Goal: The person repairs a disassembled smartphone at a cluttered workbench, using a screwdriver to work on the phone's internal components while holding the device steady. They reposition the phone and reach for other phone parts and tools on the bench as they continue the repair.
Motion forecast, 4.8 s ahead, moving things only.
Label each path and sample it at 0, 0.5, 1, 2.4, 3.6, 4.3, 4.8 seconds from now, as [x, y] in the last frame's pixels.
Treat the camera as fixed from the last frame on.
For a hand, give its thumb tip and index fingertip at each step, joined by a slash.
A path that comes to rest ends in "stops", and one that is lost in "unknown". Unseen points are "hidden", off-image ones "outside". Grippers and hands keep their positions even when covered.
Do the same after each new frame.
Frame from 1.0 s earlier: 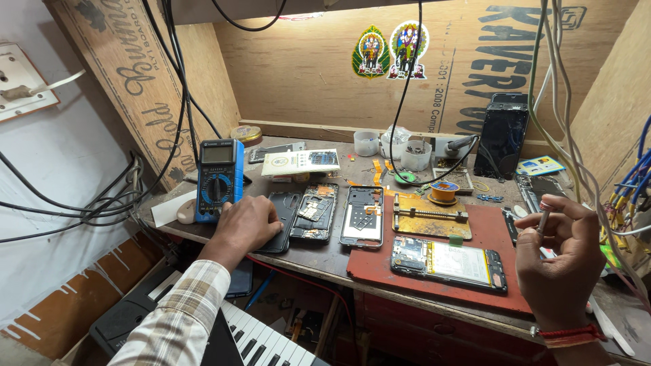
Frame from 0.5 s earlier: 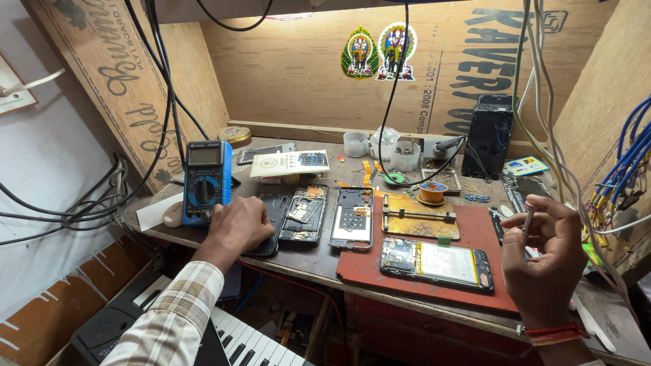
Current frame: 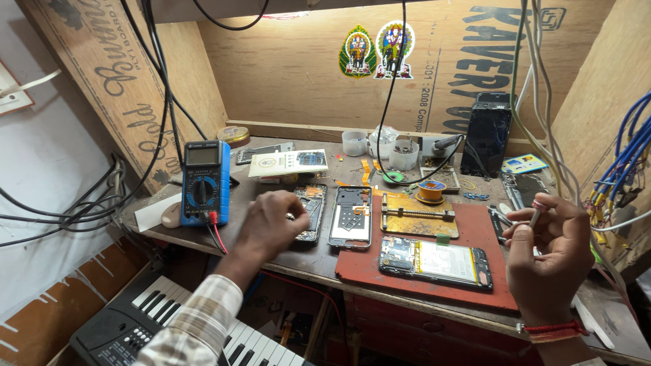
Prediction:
small silver screwdriver with pink cap: [535, 218] [532, 219] [536, 219] [559, 214] [515, 246] [527, 259] [523, 257]
left hand: [306, 216]/[302, 217] [470, 265]/[468, 258] [483, 267]/[484, 265] [455, 248]/[458, 237] [446, 242]/[443, 223] stops
right hand: [523, 225]/[538, 200] [526, 221]/[533, 202] [529, 220]/[538, 202] [547, 218]/[561, 202] [484, 266]/[501, 251] [490, 264]/[509, 240] [490, 265]/[507, 240]

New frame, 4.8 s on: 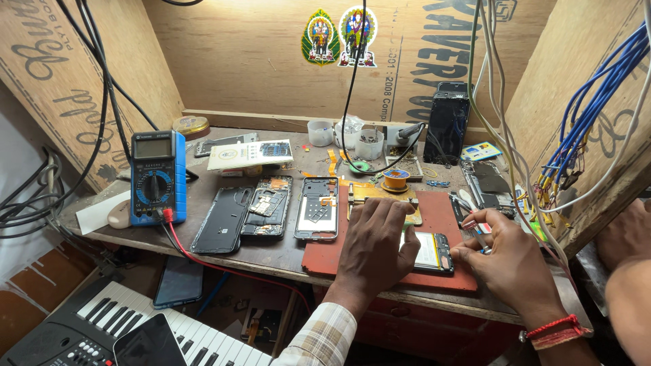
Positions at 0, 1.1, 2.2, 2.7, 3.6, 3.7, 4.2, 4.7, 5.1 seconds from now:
small silver screwdriver with pink cap: [480, 239] [467, 244] [476, 214] [476, 223] [478, 218] [478, 218] [473, 218] [468, 218] [460, 210]
right hand: [452, 248]/[466, 224] [452, 248]/[456, 230] [475, 225]/[475, 197] [468, 234]/[493, 190] [464, 232]/[499, 185] [464, 233]/[498, 185] [461, 233]/[495, 183] [458, 232]/[483, 184] [452, 227]/[467, 180]

